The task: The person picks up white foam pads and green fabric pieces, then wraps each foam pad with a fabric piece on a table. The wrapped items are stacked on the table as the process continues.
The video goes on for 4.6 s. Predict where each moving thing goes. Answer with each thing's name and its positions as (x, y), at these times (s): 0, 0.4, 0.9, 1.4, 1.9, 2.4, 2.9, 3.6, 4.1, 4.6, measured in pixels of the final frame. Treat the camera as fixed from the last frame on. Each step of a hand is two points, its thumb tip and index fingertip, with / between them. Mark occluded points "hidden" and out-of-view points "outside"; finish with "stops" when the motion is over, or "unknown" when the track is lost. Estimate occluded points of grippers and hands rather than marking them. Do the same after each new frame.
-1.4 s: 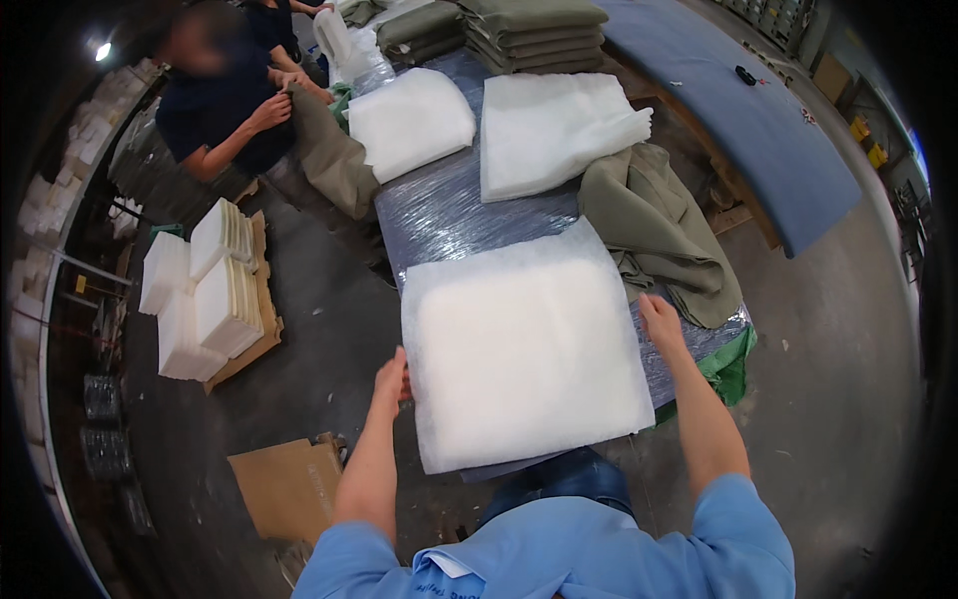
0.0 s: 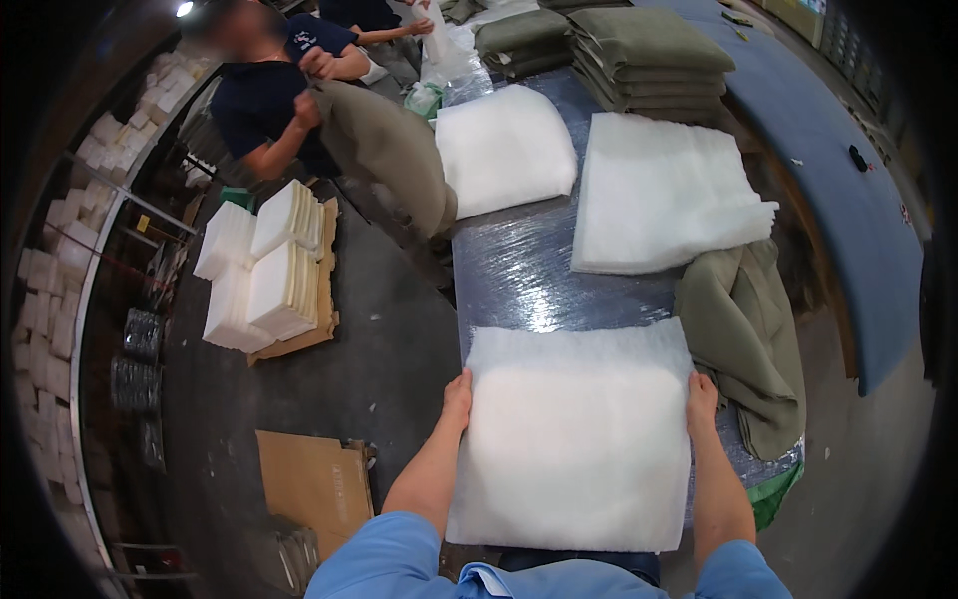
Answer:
left hand: (466, 361)/(477, 370) (455, 370)/(463, 379) (466, 374)/(475, 382) (461, 371)/(468, 379) (461, 398)/(467, 403) (460, 428)/(470, 436) (459, 475)/(469, 479) (451, 494)/(460, 504) (451, 500)/(460, 509) (454, 477)/(460, 480)
right hand: (693, 372)/(688, 386) (689, 373)/(682, 381) (692, 385)/(682, 387) (691, 382)/(683, 389) (689, 404)/(680, 410) (687, 436)/(681, 448) (679, 475)/(674, 484) (678, 507)/(676, 517) (668, 516)/(664, 519) (678, 494)/(669, 498)

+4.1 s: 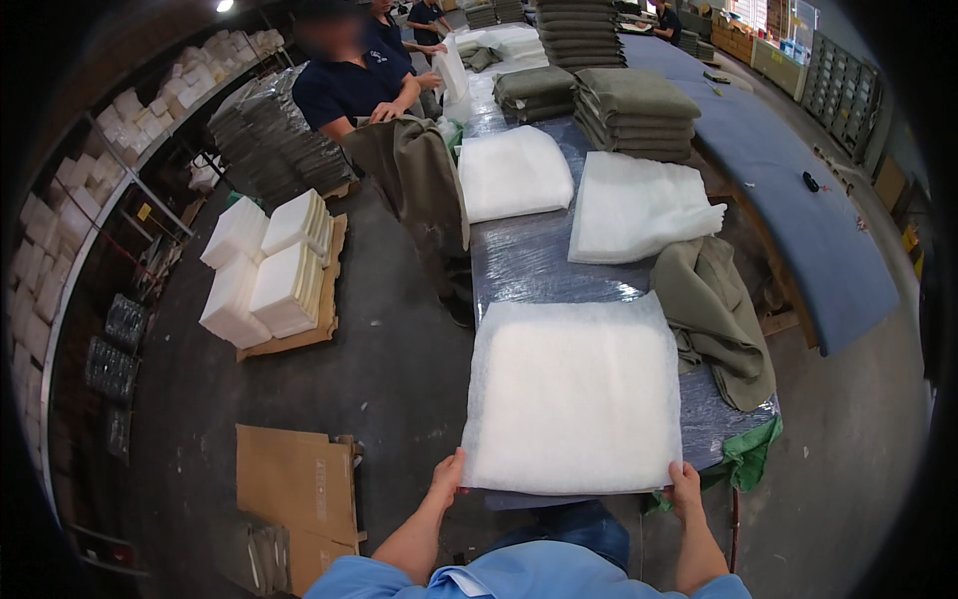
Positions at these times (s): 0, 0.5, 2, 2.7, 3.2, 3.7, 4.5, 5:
left hand: (470, 447)/(477, 459) (475, 420)/(477, 430) (486, 371)/(489, 383) (484, 374)/(485, 383) (481, 375)/(481, 382) (481, 347)/(488, 363) (497, 316)/(494, 326) (488, 315)/(491, 330)
right hand: (673, 462)/(669, 467) (680, 436)/(672, 445) (679, 390)/(673, 402) (679, 390)/(673, 402) (676, 392)/(672, 402) (689, 361)/(682, 371) (671, 326)/(676, 336) (678, 329)/(672, 343)

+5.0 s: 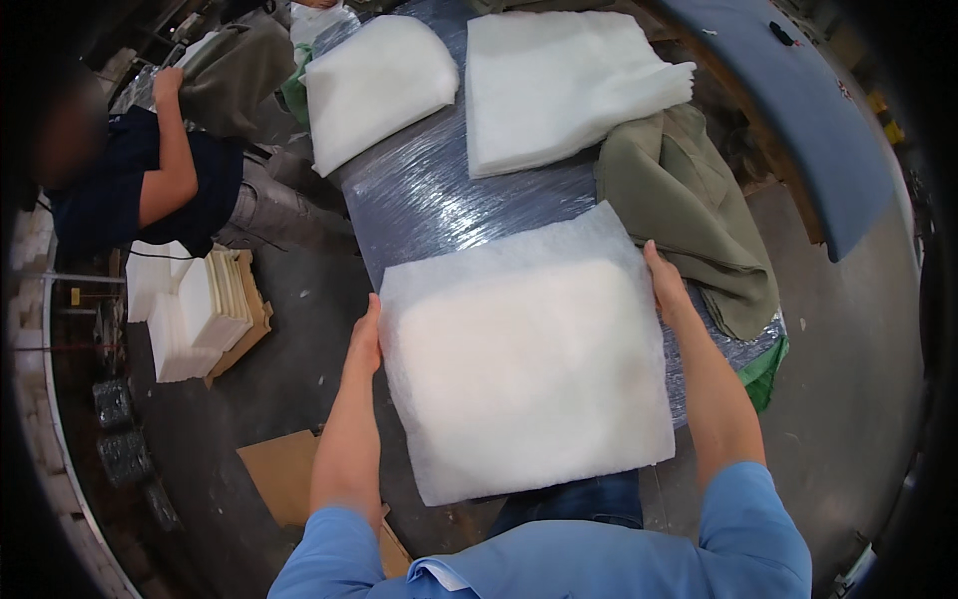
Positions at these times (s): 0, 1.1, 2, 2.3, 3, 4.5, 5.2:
left hand: (382, 291)/(396, 299) (391, 384)/(412, 395) (412, 434)/(430, 442) (414, 436)/(427, 441) (389, 425)/(414, 433) (388, 362)/(401, 369) (414, 429)/(427, 435)
right hand: (642, 246)/(637, 261) (659, 350)/(654, 365) (665, 384)/(662, 396) (670, 392)/(670, 402) (686, 364)/(674, 377) (653, 317)/(651, 330) (667, 388)/(662, 399)

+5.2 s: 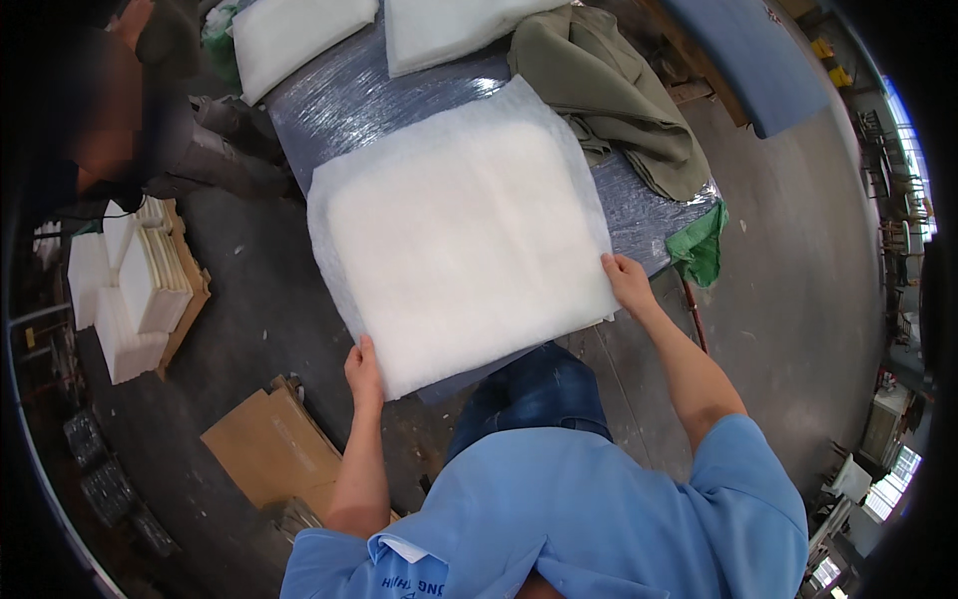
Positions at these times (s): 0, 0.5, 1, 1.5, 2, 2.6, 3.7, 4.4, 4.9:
left hand: (358, 331)/(373, 340) (353, 336)/(367, 342) (366, 330)/(352, 327) (383, 319)/(373, 326) (353, 334)/(370, 339) (373, 351)/(390, 352) (346, 349)/(373, 350) (322, 236)/(327, 248) (311, 246)/(331, 259)
right hand: (605, 248)/(603, 264) (614, 254)/(618, 269) (600, 258)/(618, 232) (579, 254)/(594, 247) (595, 262)/(579, 276) (608, 257)/(589, 269) (620, 227)/(607, 242) (551, 144)/(562, 157) (552, 144)/(554, 162)

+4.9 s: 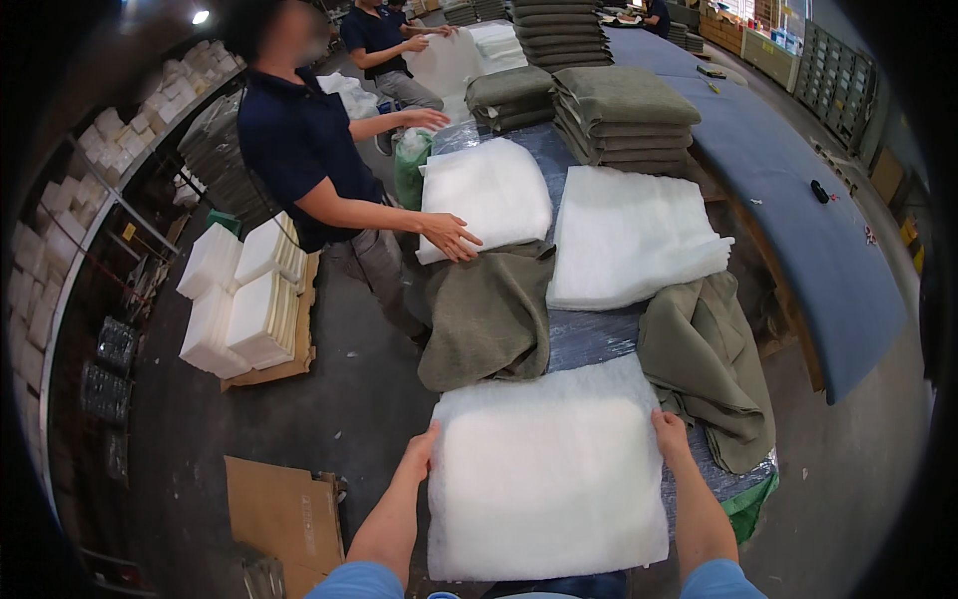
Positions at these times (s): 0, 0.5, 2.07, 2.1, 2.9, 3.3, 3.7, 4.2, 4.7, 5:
left hand: (434, 416)/(443, 430) (451, 411)/(455, 420) (445, 446)/(451, 456) (445, 447)/(450, 457) (437, 415)/(441, 426) (434, 409)/(441, 418) (439, 450)/(449, 459) (427, 476)/(438, 483) (419, 491)/(435, 497) (436, 480)/(440, 486)
right hand: (656, 407)/(652, 423) (653, 406)/(657, 418) (651, 425)/(651, 433) (650, 425)/(650, 432) (647, 400)/(650, 415) (655, 401)/(657, 412) (657, 440)/(655, 449) (652, 460)/(652, 472) (659, 464)/(654, 473) (650, 446)/(651, 454)

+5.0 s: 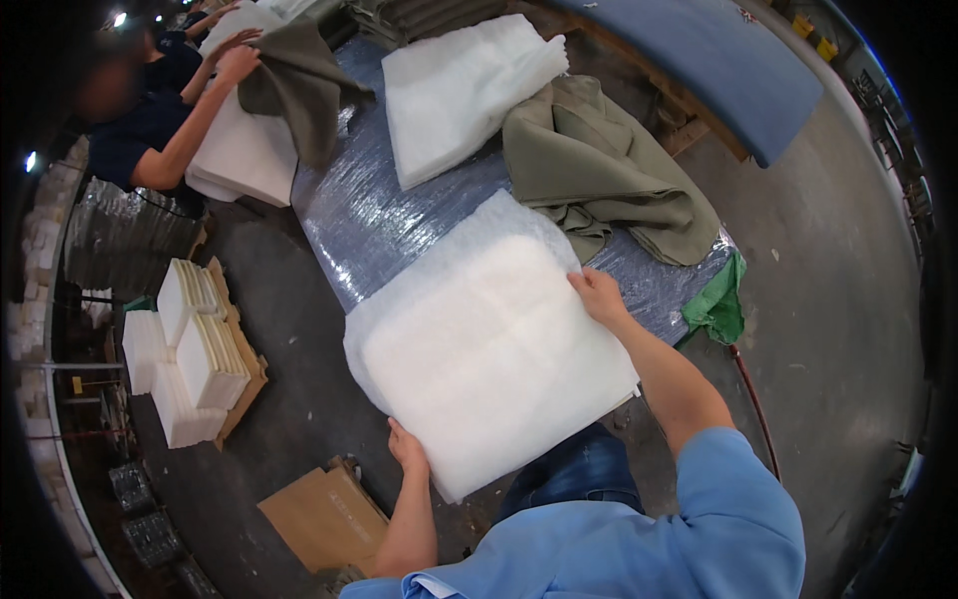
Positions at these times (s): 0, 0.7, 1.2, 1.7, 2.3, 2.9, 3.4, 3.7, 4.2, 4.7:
left hand: (387, 412)/(400, 416) (408, 462)/(431, 462) (409, 443)/(423, 448) (353, 347)/(372, 353) (353, 353)/(372, 357) (355, 370)/(376, 374) (386, 404)/(393, 404) (417, 455)/(426, 456) (389, 450)/(421, 452) (382, 396)/(401, 402)
right hand: (568, 275)/(577, 283) (624, 332)/(633, 342) (619, 322)/(625, 329) (547, 228)/(561, 233) (548, 222)/(554, 235) (568, 245)/(574, 259) (583, 277)/(590, 289) (614, 325)/(624, 334) (631, 305)/(632, 322) (589, 286)/(595, 296)

